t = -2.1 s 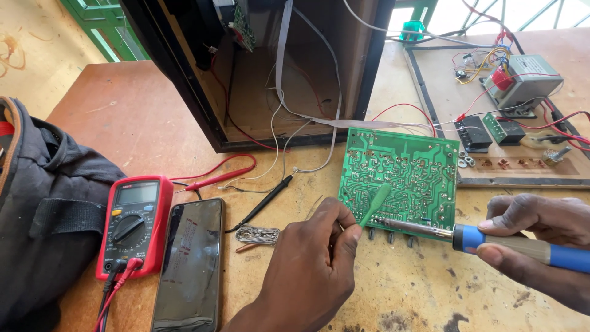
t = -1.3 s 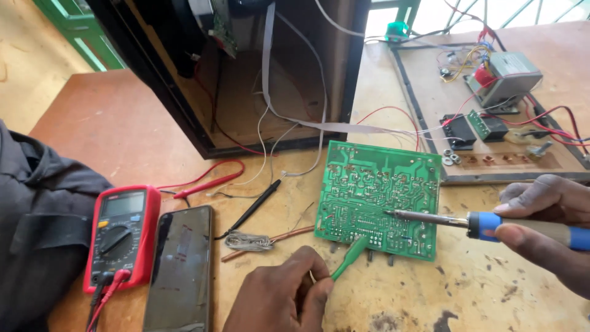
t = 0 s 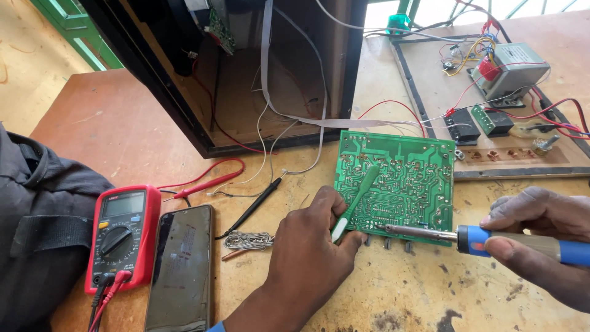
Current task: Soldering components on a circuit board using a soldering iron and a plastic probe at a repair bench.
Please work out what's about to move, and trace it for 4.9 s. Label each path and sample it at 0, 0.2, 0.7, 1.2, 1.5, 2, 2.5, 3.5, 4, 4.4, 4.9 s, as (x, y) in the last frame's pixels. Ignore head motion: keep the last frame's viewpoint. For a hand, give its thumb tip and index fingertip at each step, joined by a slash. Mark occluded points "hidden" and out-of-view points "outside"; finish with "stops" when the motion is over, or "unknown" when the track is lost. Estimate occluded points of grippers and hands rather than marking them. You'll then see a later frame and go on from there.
blue-handled soldering iron: (489, 243) (488, 241) (487, 241) (487, 241) (486, 245) (503, 234) (486, 239) (486, 243) (508, 229) (503, 230) (474, 239)
green plastic toothbrush: (354, 204) (353, 203) (353, 203) (358, 209) (364, 223) (357, 245) (341, 243) (362, 228) (359, 244) (328, 256) (340, 230)
left hand: (362, 239)/(337, 218) (362, 240)/(336, 220) (361, 240)/(338, 218) (346, 224)/(340, 231) (345, 241)/(345, 245) (338, 268)/(331, 271) (323, 262)/(318, 271) (344, 246)/(342, 251) (338, 259)/(336, 263) (310, 272)/(307, 283) (324, 249)/(320, 259)
right hand: (492, 243)/(488, 229) (492, 242)/(491, 229) (493, 241)/(490, 232) (490, 242)/(491, 235) (489, 250)/(490, 238) (518, 236)/(519, 222) (491, 243)/(491, 225) (490, 247)/(492, 236) (518, 226)/(515, 220) (509, 229)/(506, 216) (479, 244)/(477, 232)

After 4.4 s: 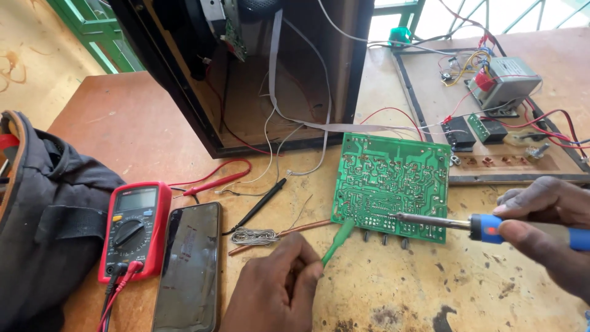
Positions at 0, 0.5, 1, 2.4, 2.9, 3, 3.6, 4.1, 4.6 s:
blue-handled soldering iron: (498, 230) (470, 237) (470, 238) (455, 193) (464, 206) (460, 208) (454, 215) (456, 213) (478, 247)
green plastic toothbrush: (333, 248) (347, 224) (354, 223) (351, 257) (350, 270) stops
green circuit board: (392, 186) (392, 186) (392, 186) (393, 174) (396, 179) (393, 180) (392, 187) (393, 185) (388, 191)
small metal potentiometer: hidden hidden hidden (357, 218) (351, 214) (349, 214) (346, 224) (346, 222) (337, 225)
left hand: (315, 264)/(312, 275) (328, 243)/(324, 252) (337, 240)/(335, 245) (340, 274)/(334, 270) (384, 218)/(380, 218) (381, 221)/(380, 218) (376, 231)/(372, 225) (377, 222)/(374, 223) (364, 231)/(354, 227)
right hand: (503, 228)/(501, 216) (474, 242)/(473, 231) (475, 243)/(474, 232) (433, 228)/(443, 204) (433, 229)/(457, 207) (432, 232)/(452, 213) (430, 248)/(445, 223) (429, 247)/(448, 219) (505, 259)/(468, 227)

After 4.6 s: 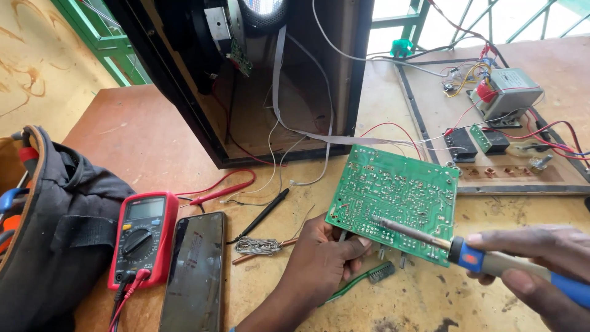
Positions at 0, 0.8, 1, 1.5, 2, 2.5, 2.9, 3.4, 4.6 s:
blue-handled soldering iron: (483, 260) (477, 260) (476, 260) (474, 261) (469, 258) (468, 260) (484, 258) (455, 233) (439, 218)
small metal potentiometer: (343, 235) (343, 234) (343, 235) (341, 235) (342, 236) (341, 237) (342, 236) (343, 239) (307, 222)
left hand: (370, 242)/(360, 238) (370, 242)/(359, 241) (370, 242)/(361, 241) (368, 244)/(360, 235) (369, 245)/(358, 234) (367, 248)/(355, 237) (367, 246)/(353, 237) (360, 253)/(350, 256) (303, 232)/(304, 224)
right hand: (510, 273)/(473, 240) (505, 268)/(466, 244) (503, 267)/(466, 245) (497, 278)/(463, 251) (491, 276)/(453, 245) (488, 274)/(449, 250) (509, 267)/(471, 244) (458, 277)/(433, 253) (417, 263)/(423, 233)

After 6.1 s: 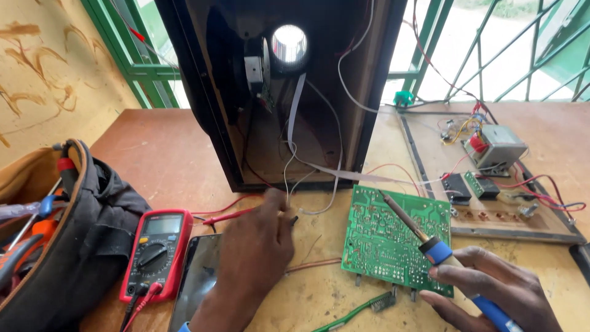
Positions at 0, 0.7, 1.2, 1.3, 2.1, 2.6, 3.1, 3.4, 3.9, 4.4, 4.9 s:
blue-handled soldering iron: (445, 261) (441, 259) (455, 248) (458, 249) (437, 250) (469, 245) (463, 269) (462, 268) (461, 269) (463, 274) (478, 271)
green plastic toothbrush: (352, 314) (352, 314) (360, 301) (355, 294) (327, 277) (333, 244) (335, 243) (346, 248) (353, 256) (358, 257) (348, 278)
green circuit board: (398, 238) (388, 234) (395, 226) stops
left hand: (288, 218)/(283, 221) (365, 287)/(339, 265) (364, 308)/(343, 280) (359, 302)/(342, 284) (326, 284)/(315, 277) (327, 248)/(328, 243) (329, 254)/(335, 253) (339, 258)/(334, 269) (343, 265)/(345, 271) (347, 266)/(348, 274) (338, 290)/(334, 299)
right hand: (421, 297)/(429, 273) (421, 290)/(423, 264) (431, 285)/(437, 250) (433, 283)/(441, 250) (415, 288)/(422, 260) (486, 253)/(457, 225) (471, 272)/(445, 256) (475, 268)/(447, 254) (473, 278)/(448, 255) (471, 280)/(446, 257) (484, 271)/(459, 255)

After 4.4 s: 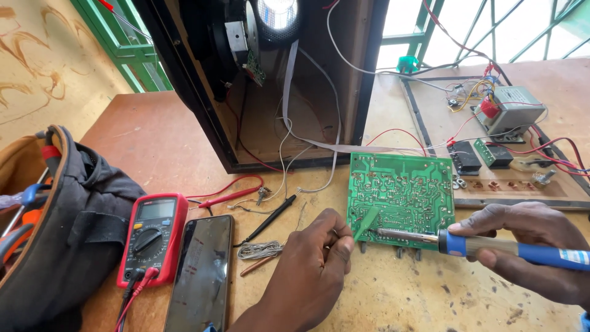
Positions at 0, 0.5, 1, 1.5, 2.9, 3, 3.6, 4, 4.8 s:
blue-handled soldering iron: (470, 245) (487, 241) (486, 217) (472, 243) (469, 252) (469, 253) (478, 238) (465, 253) (466, 259)
green plastic toothbrush: (360, 232) (354, 253) (346, 222) (352, 244) (357, 239) (360, 238) (357, 255) (333, 246) (353, 223)
left hand: (347, 241)/(348, 249) (339, 266)/(334, 275) (331, 242)/(328, 251) (341, 257)/(336, 265) (345, 252)/(340, 261) (346, 250)/(341, 259) (337, 271)/(335, 276) (323, 257)/(319, 271) (342, 238)/(342, 246)
right hand: (479, 251)/(453, 228) (493, 241)/(466, 226) (499, 224)/(472, 208) (483, 250)/(458, 231) (482, 261)/(456, 234) (480, 262)/(456, 234) (495, 246)/(472, 221) (480, 261)/(452, 235) (480, 269)/(454, 240)

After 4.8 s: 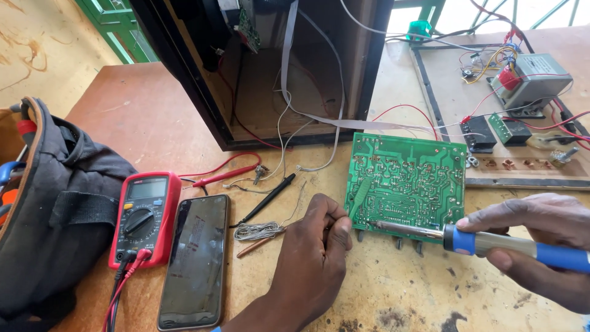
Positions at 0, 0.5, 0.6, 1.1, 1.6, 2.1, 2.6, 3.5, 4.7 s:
blue-handled soldering iron: (477, 243) (478, 240) (477, 241) (475, 254) (487, 257) (491, 237) (475, 243) (469, 254) (475, 243)
green plastic toothbrush: (356, 205) (355, 205) (355, 206) (354, 210) (357, 237) (348, 265) (350, 222) (355, 221) (345, 223)
left hand: (344, 221)/(344, 228) (343, 221)/(344, 228) (343, 221)/(343, 229) (344, 224)/(343, 231) (341, 249)/(340, 254) (334, 276)/(332, 277) (339, 236)/(333, 247) (344, 234)/(339, 243) (331, 238)/(326, 250)
right hand: (492, 254)/(464, 223) (490, 246)/(465, 223) (489, 250)/(464, 225) (487, 267)/(465, 239) (499, 270)/(474, 242) (508, 252)/(485, 226) (489, 256)/(467, 227) (481, 269)/(458, 240) (488, 257)/(467, 224)

